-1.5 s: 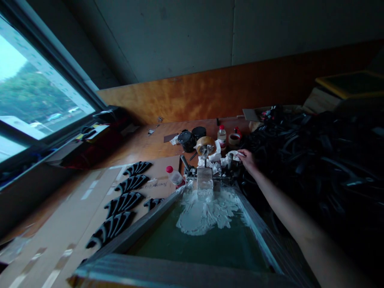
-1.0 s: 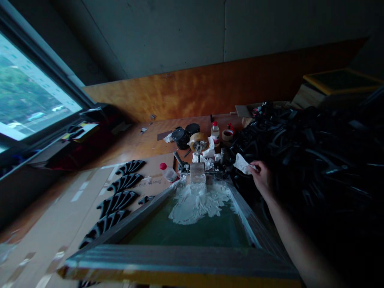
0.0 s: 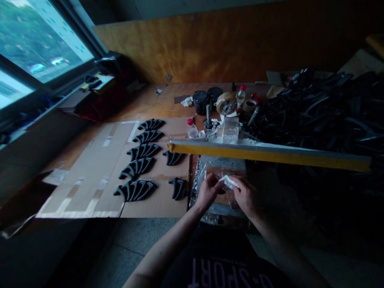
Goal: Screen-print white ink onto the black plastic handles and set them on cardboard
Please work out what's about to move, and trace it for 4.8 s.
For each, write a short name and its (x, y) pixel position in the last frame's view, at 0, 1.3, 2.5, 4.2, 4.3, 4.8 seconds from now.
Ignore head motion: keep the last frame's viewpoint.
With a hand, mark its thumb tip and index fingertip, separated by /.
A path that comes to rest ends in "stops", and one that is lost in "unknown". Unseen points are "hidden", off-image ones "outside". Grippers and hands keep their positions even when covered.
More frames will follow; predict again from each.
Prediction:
crumpled white tissue: (228, 182) (216, 182) (227, 183) (222, 188) (222, 186) (219, 185)
clear bottle with red cap: (192, 130) (178, 133) (209, 183) hidden (195, 132) (195, 132)
left hand: (224, 181)/(219, 182) (184, 140)/(180, 134) (193, 192)/(203, 177) unknown
right hand: (233, 183)/(226, 178) (219, 177)/(221, 180) (231, 184)/(227, 192) (222, 191)/(224, 190) (221, 188)/(224, 188) (220, 186)/(221, 182)

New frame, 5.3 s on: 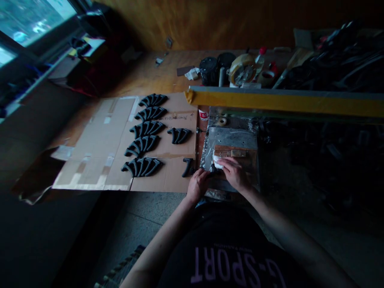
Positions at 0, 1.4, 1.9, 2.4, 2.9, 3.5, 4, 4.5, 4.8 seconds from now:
crumpled white tissue: (218, 162) (214, 167) (228, 155) (231, 161) (216, 166) (218, 167) stops
black plastic handle: (209, 171) (207, 175) (175, 166) (171, 171) stops
black plastic handle: (188, 166) (188, 166) (188, 166) (188, 166) (208, 174) (209, 175) stops
left hand: (210, 178)/(211, 174) (210, 178)/(211, 174) (179, 172)/(177, 169) (187, 170)/(186, 168) (211, 179)/(214, 175) stops
right hand: (223, 166)/(214, 162) (219, 166)/(212, 168) (227, 155)/(228, 154) (231, 161)/(232, 158) (219, 168)/(210, 168) (221, 170)/(212, 169) (222, 169)/(217, 169) (220, 167)/(216, 168) (222, 169)/(218, 171)

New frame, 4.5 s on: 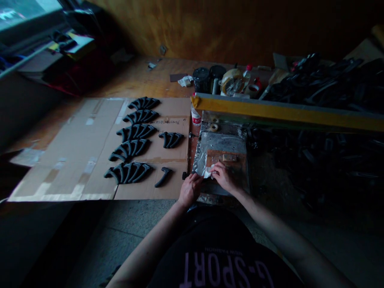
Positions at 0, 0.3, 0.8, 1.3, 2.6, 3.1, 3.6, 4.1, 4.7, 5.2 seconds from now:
crumpled white tissue: (208, 172) (210, 172) (210, 159) (209, 159) (285, 152) (263, 113) hidden hidden hidden hidden
screen-printing frame with yellow edge: (267, 113) (267, 113) (267, 113) (267, 113) (267, 113) (267, 113) (267, 113) (267, 113) (267, 113) (240, 164)
black plastic handle: (202, 179) (205, 180) (207, 177) (205, 178) (254, 165) (240, 167) (228, 170) (228, 166) (228, 163) hidden
left hand: (202, 183)/(205, 179) (201, 183)/(205, 178) (201, 183)/(205, 178) (201, 183)/(204, 177) (252, 173)/(249, 170) (243, 173)/(245, 170) (225, 167)/(222, 165) (207, 167)/(206, 165) (199, 134)/(198, 131) (198, 150)/(202, 150)
right hand: (213, 170)/(209, 171) (214, 172)/(210, 174) (215, 161)/(210, 163) (215, 161)/(210, 163) (291, 151)/(287, 152) (262, 109)/(259, 111) (298, 107)/(295, 107) (299, 142)/(294, 134) (226, 165)/(221, 160) unknown

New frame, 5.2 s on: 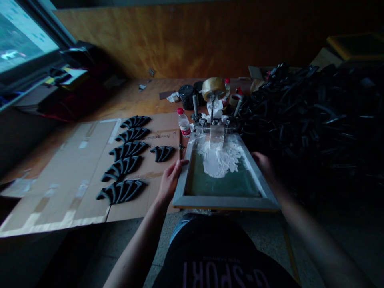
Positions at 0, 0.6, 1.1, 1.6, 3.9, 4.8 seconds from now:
screen-printing frame with yellow edge: (221, 170) (216, 170) (217, 170) (227, 143) (215, 128) (222, 165)
ink-stained squeegee: (217, 136) (219, 177) (218, 177) (210, 115) stops
left hand: (181, 161)/(188, 160) (191, 175)/(188, 169) (192, 175)/(189, 168) (174, 138)/(184, 137) (168, 165)/(170, 169) (179, 154)/(187, 155)

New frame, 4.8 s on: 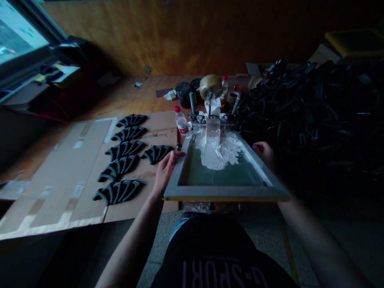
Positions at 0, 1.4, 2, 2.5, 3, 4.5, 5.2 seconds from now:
screen-printing frame with yellow edge: (220, 164) (222, 162) (252, 145) stops
black plastic handle: hidden hidden (210, 167) (142, 166) hidden (145, 138) (148, 120)
nested row of black plastic handles: (158, 154) (158, 154) (158, 154) (158, 154) (156, 152) (158, 134) (158, 117)
left hand: (176, 153)/(184, 154) (171, 150)/(183, 151) (196, 169)/(204, 174) (146, 163)/(150, 168) unknown
right hand: (250, 143)/(248, 140) (240, 125)/(238, 120) (216, 168)/(218, 170) (164, 167)/(163, 164) (166, 159)/(166, 156) unknown

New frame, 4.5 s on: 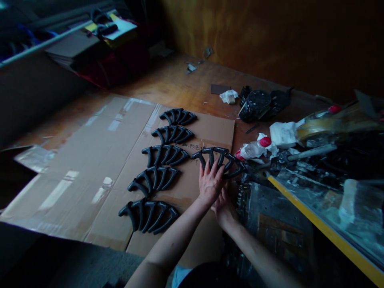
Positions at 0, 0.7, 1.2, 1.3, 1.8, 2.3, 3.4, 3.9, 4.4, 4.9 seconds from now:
screen-printing frame with yellow edge: (345, 228) (345, 228) (345, 228) (345, 228) (345, 228) (345, 228) (345, 228) (345, 228) (279, 226) (257, 212)
black plastic handle: (200, 158) (199, 124) stops
nested row of black plastic handles: (218, 160) (213, 125) stops
left hand: (224, 177)/(223, 164) (221, 150)/(219, 140) (219, 187)/(219, 179) (219, 195)/(217, 187) (245, 244)/(232, 224) (245, 243)/(231, 223) (252, 235)/(241, 218) outside/(325, 244) outside/(299, 266) (256, 244)/(245, 219)

